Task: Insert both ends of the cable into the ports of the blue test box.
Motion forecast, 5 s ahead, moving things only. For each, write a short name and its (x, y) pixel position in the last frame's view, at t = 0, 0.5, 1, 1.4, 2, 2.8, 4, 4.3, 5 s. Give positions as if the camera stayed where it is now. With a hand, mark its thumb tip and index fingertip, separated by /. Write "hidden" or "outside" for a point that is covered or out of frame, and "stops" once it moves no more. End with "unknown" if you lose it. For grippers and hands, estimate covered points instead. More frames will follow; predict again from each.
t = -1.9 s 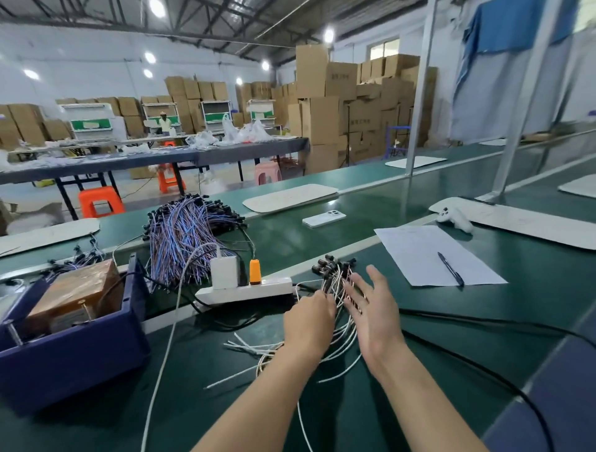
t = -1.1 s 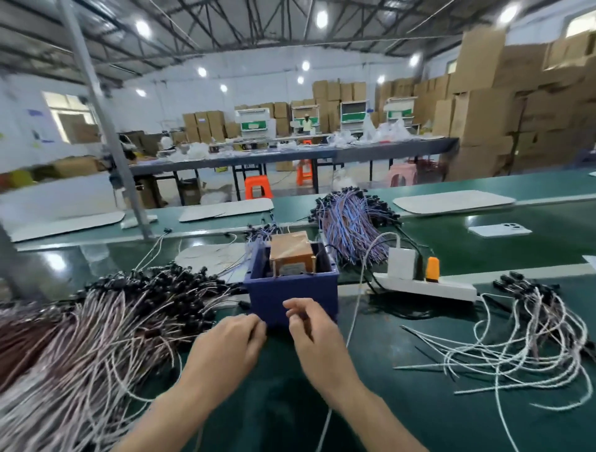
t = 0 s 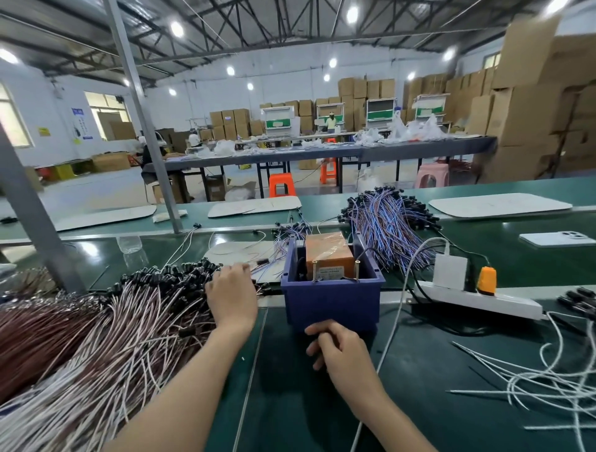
white and brown indicator light cable: (253, 271) (367, 264) (399, 344) (371, 360) (349, 325) (346, 332) (340, 349) (341, 349) (342, 364)
left hand: (244, 266)/(244, 267) (355, 273)/(354, 269) (347, 343)/(347, 343) (335, 302)/(340, 290) (333, 308)/(346, 297) (324, 314)/(342, 314) (275, 290)/(280, 290) (280, 292)/(286, 293) (289, 294)/(294, 299)
right hand: (322, 334)/(304, 335) (404, 216)/(370, 211) (475, 272)/(466, 276) (378, 313)/(356, 320) (350, 343)/(333, 345) (355, 350)/(335, 345) (384, 297)/(376, 290) (378, 298)/(379, 290) (373, 300)/(372, 296)

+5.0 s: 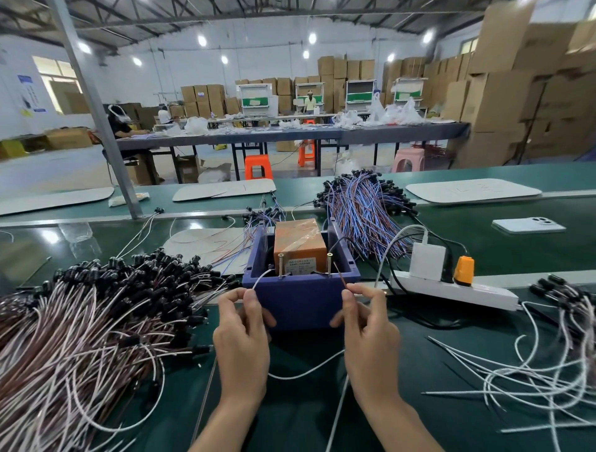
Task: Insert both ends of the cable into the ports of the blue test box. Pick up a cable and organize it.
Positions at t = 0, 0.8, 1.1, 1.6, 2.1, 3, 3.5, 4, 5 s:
white and brown indicator light cable: (309, 372) (308, 371) (309, 371) (309, 370) (311, 384) (306, 383) (539, 368) (594, 314) outside
left hand: (250, 293)/(256, 298) (253, 292)/(258, 297) (253, 292)/(259, 298) (248, 293)/(254, 300) (231, 309)/(237, 313) (435, 368)/(434, 332) (495, 377)/(480, 365) (533, 321)/(543, 344) outside/(570, 342)
right hand: (345, 298)/(345, 293) (347, 298)/(344, 291) (346, 297)/(345, 289) (347, 300)/(345, 296) (364, 316)/(359, 313) (477, 287)/(453, 304) outside outside outside

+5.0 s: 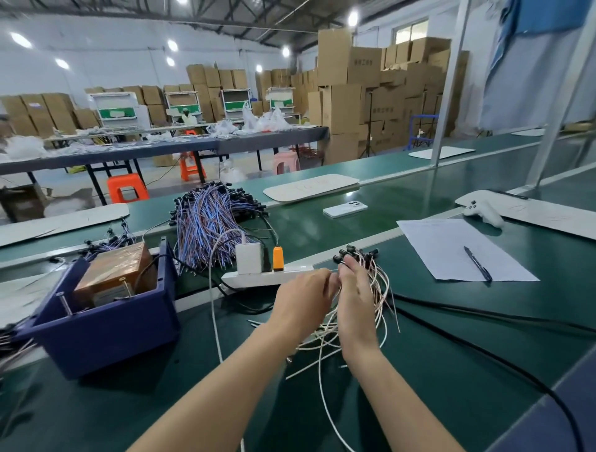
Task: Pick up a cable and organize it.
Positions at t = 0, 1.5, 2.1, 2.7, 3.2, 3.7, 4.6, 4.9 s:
white and brown indicator light cable: hidden outside (148, 368) (99, 393) (107, 387) (99, 404) (98, 396) (90, 391)
left hand: (334, 273)/(325, 293) outside (115, 379)/(135, 362) (67, 351)/(81, 332) (59, 343)/(61, 334) (87, 340)/(94, 353) outside outside/(12, 345)
right hand: (343, 267)/(340, 251) (67, 386)/(36, 394) (196, 292)/(196, 317) (122, 334)/(96, 349) (109, 348)/(97, 356) (90, 376)/(86, 383) (145, 317)/(155, 307) (140, 313)/(143, 315)

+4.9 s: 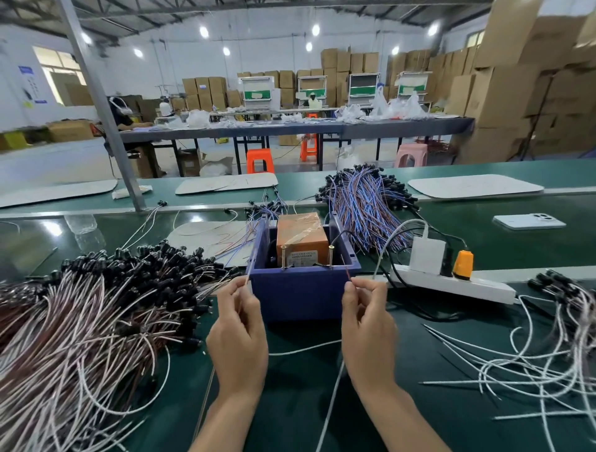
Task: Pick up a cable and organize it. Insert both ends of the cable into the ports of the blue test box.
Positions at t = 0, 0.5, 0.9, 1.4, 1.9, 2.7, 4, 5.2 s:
white and brown indicator light cable: (305, 349) (305, 347) (305, 348) (306, 348) (306, 349) (307, 348) (469, 339) (595, 330)
left hand: (244, 293)/(249, 283) (254, 293)/(251, 292) (258, 292)/(257, 295) (258, 292)/(256, 295) (260, 294)/(259, 295) (262, 295)/(261, 296) (467, 351)/(470, 329) (591, 320)/(564, 336)
right hand: (349, 288)/(351, 291) (348, 290)/(347, 286) (350, 291)/(348, 288) (348, 292)/(345, 288) (347, 292)/(343, 289) (342, 295)/(345, 290) (568, 249)/(501, 255) outside

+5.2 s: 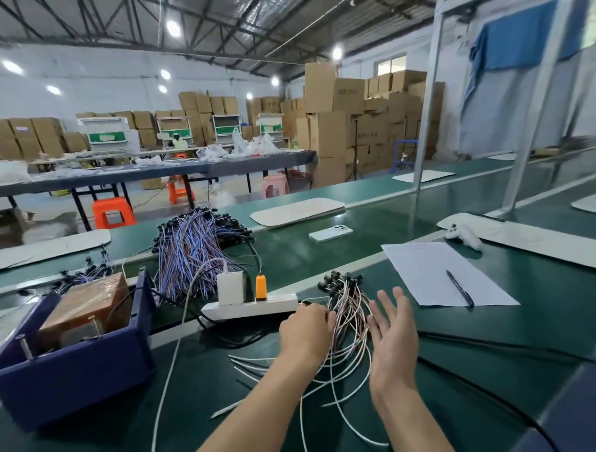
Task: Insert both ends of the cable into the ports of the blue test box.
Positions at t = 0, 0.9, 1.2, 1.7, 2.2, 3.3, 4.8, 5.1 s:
white and brown indicator light cable: hidden hidden hidden outside outside outside (92, 439) outside
left hand: (332, 307)/(324, 324) outside outside outside outside outside (35, 436)/(57, 405) outside/(18, 408)
right hand: (400, 295)/(395, 282) (57, 419)/(33, 423) (87, 407)/(56, 419) (89, 405)/(57, 410) (98, 400)/(79, 390) (73, 406)/(53, 403) (169, 340)/(158, 363) (18, 450)/outside

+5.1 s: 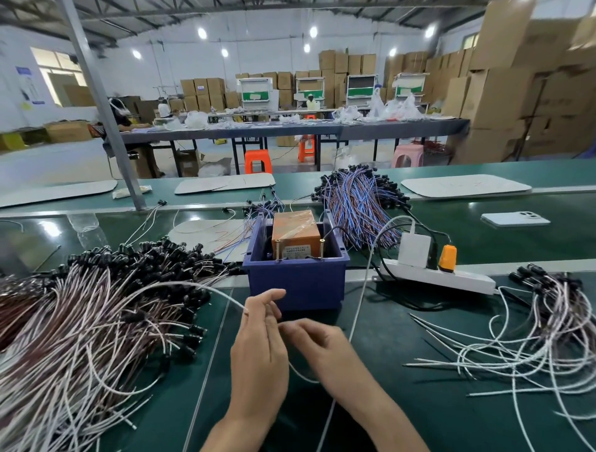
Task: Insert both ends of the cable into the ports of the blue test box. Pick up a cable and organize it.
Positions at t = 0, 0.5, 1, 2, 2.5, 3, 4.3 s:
white and brown indicator light cable: (293, 369) (273, 341) (259, 337) (298, 335) (299, 333) (299, 335) (298, 339)
left hand: (267, 311)/(286, 295) (230, 293)/(215, 262) (161, 297)/(114, 284) (243, 284)/(249, 284) (247, 275)/(255, 280) (254, 276)/(260, 280) (256, 277)/(262, 280)
right hand: (283, 325)/(268, 332) (274, 338)/(270, 345) (301, 321)/(299, 335) (336, 289)/(334, 284) (333, 286)/(332, 280) (328, 289)/(325, 283) (327, 291)/(324, 286)

